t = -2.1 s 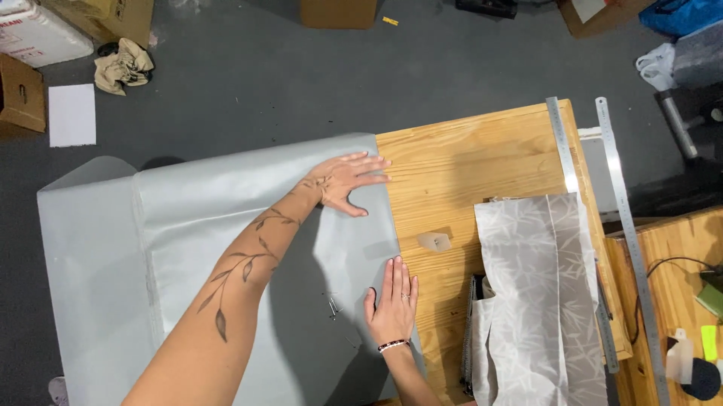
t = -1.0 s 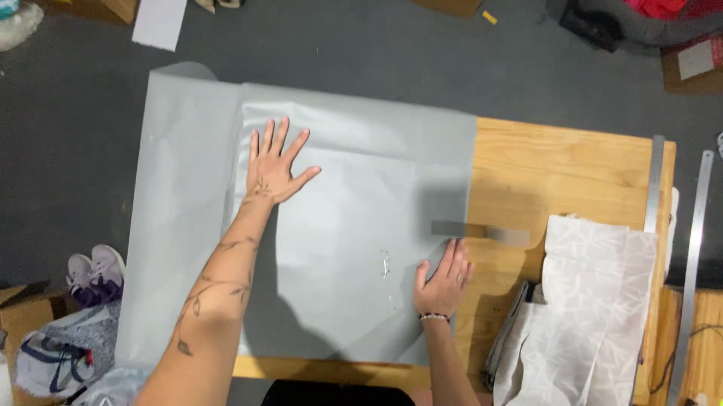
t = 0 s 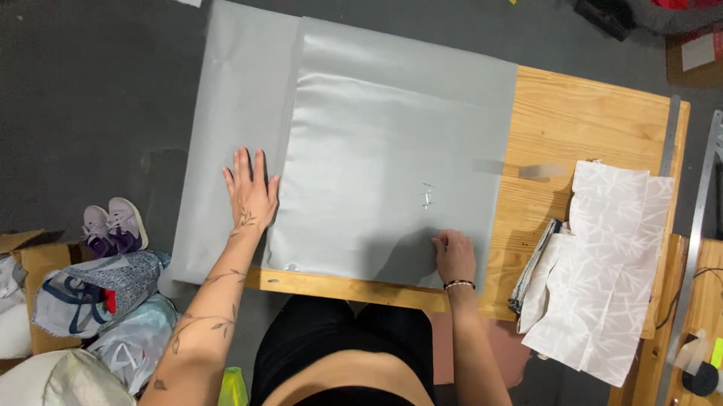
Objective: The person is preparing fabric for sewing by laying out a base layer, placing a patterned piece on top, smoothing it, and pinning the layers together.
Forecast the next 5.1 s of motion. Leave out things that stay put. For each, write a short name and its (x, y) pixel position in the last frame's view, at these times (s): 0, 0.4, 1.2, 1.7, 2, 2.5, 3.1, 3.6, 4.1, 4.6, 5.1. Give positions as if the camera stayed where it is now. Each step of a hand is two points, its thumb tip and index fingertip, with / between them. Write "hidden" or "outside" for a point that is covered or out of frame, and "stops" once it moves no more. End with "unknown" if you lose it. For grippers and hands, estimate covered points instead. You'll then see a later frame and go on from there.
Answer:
grey fabric sheet: (345, 164) (345, 164) (345, 164) (345, 164) (344, 150) (345, 152) (349, 153) (347, 152) stops
left hand: (278, 177)/(261, 151) (291, 240)/(298, 230) (327, 243)/(295, 222) (302, 244)/(279, 238) (279, 248)/(274, 249) (274, 251)/(259, 259) (275, 246)/(273, 245) (276, 241)/(275, 238) (280, 234)/(269, 228) (270, 230)/(265, 239) (276, 228)/(272, 236)
right hand: (433, 239)/(440, 243) (432, 237)/(440, 238) (372, 217)/(373, 214) (282, 209)/(282, 213) (283, 207)/(281, 209) (281, 210)/(280, 211) (281, 211)/(281, 212) (278, 215)/(279, 214) (281, 212)/(275, 210) (281, 215)/(277, 209) (278, 215)/(276, 204)

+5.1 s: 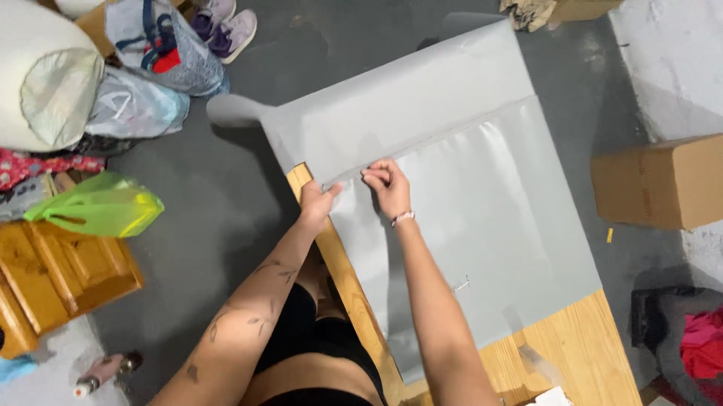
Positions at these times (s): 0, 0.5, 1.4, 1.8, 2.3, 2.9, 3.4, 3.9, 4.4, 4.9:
grey fabric sheet: (441, 194) (424, 195) (431, 199) stops
left hand: (346, 181)/(333, 179) (324, 184)/(310, 180) (424, 221)/(430, 195) (424, 214)/(426, 174) (422, 208)/(424, 164) (423, 202)/(424, 160) (421, 200)/(423, 163) (423, 198)/(424, 164) stops
right hand: (363, 177)/(371, 170) (453, 284)/(462, 284) (461, 278)/(465, 277) (432, 196)/(436, 196) (429, 152)/(429, 150) (435, 154)/(431, 153) (433, 151)/(435, 155) (430, 151)/(434, 154) (428, 156)/(430, 152) (458, 187)/(464, 174)

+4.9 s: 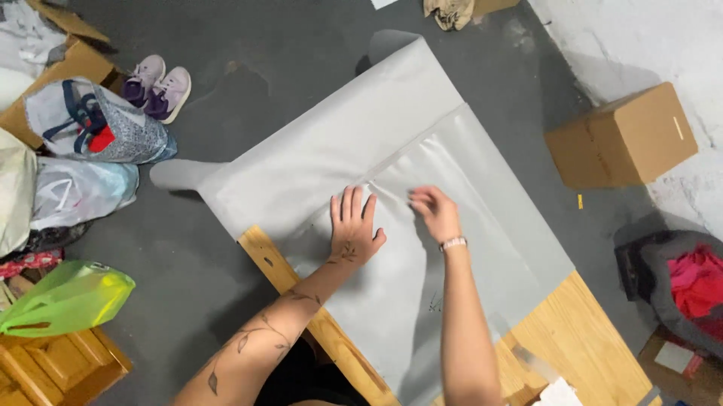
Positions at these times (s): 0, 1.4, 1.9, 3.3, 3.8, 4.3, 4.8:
left hand: (378, 228)/(374, 197) (424, 189)/(428, 161) (425, 187)/(431, 145) (427, 179)/(429, 145) stops
right hand: (411, 205)/(413, 192) (442, 199)/(440, 196) (440, 136)/(439, 133) (437, 140)/(430, 138) (433, 146)/(427, 139) (431, 139)/(431, 140) (430, 138)/(431, 141)

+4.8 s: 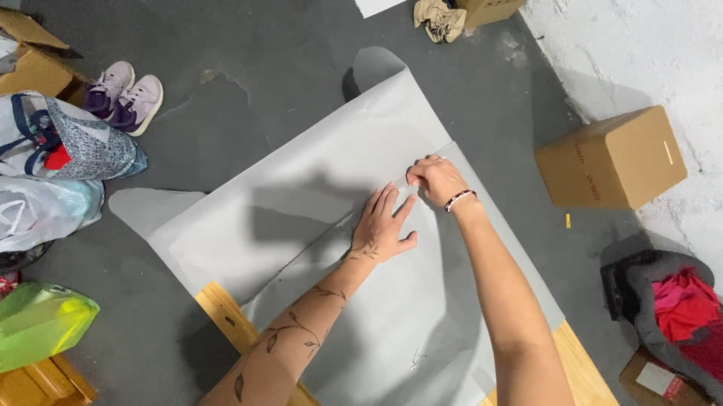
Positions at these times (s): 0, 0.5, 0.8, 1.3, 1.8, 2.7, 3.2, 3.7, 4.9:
left hand: (412, 232)/(413, 198) (412, 230)/(413, 196) (418, 224)/(414, 196) (420, 223)/(413, 195) (407, 220)/(409, 197) (398, 210)/(400, 191) (395, 212)/(386, 170) (387, 205)/(385, 172) (396, 189)/(390, 176)

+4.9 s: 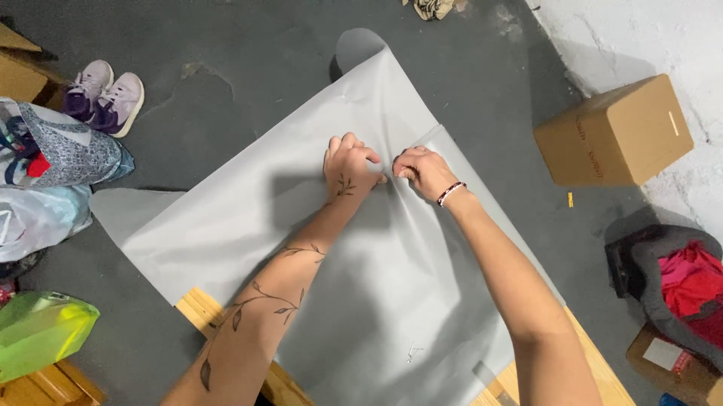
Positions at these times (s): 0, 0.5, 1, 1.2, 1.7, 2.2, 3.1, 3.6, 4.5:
bunch of sewing pins: (413, 354) (413, 354) (413, 354) (413, 354) (413, 354) (413, 354) (413, 354) (413, 354) (427, 396)
left hand: (383, 181)/(375, 168) (383, 179)/(376, 168) (373, 174)/(370, 162) (392, 216)/(398, 194) (382, 276)/(387, 237) (366, 297)/(366, 258) (287, 369)/(295, 332) (243, 346)/(246, 339) (354, 386)/(355, 375)
right hand: (395, 174)/(399, 177) (394, 178)/(406, 167) (416, 183)/(418, 170) (409, 198)/(423, 172) (402, 189)/(414, 160) (427, 240)/(452, 220) outside/(454, 402) (403, 358)/(423, 339) (429, 391)/(428, 393)

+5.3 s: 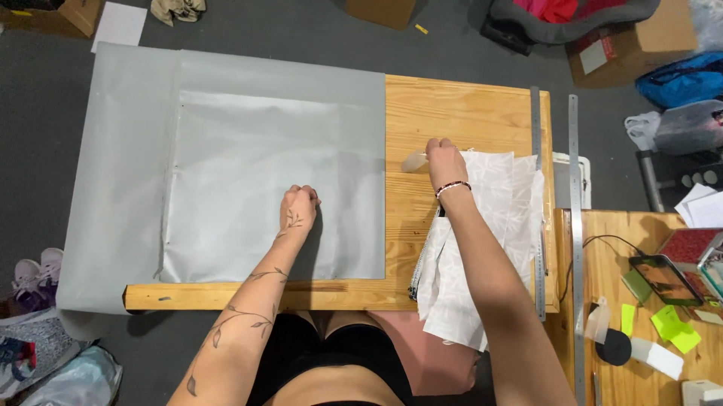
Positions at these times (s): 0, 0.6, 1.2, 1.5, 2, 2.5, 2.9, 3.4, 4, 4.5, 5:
white patterned fabric piece: (486, 248) (486, 248) (486, 248) (486, 248) (486, 248) (486, 248) (486, 248) (470, 245) (401, 235) (306, 212) (443, 241)
small translucent pin container: (415, 162) (415, 162) (415, 162) (414, 163) (418, 164) (415, 161) (449, 152) stops
bunch of sewing pins: (315, 198) (305, 203) (363, 179) (417, 154) hidden hidden hidden hidden hidden hidden hidden
left hand: (317, 202)/(315, 201) (303, 206)/(302, 203) (354, 183)/(359, 176) (409, 162)/(418, 152) (413, 159)/(418, 149) (403, 195)/(402, 182) (427, 237)/(425, 231) (461, 254)/(440, 236) (442, 245)/(435, 240) (355, 223)/(356, 216) (351, 210)/(356, 199)
right hand: (428, 155)/(432, 155) (355, 198)/(349, 191) (370, 186)/(371, 178) (426, 159)/(428, 153) (425, 162)/(428, 151) (406, 167)/(417, 161) (451, 182)/(466, 170) (511, 245)/(515, 246) (384, 279)/(392, 251) (417, 216)/(447, 221) (523, 256)/(517, 262)

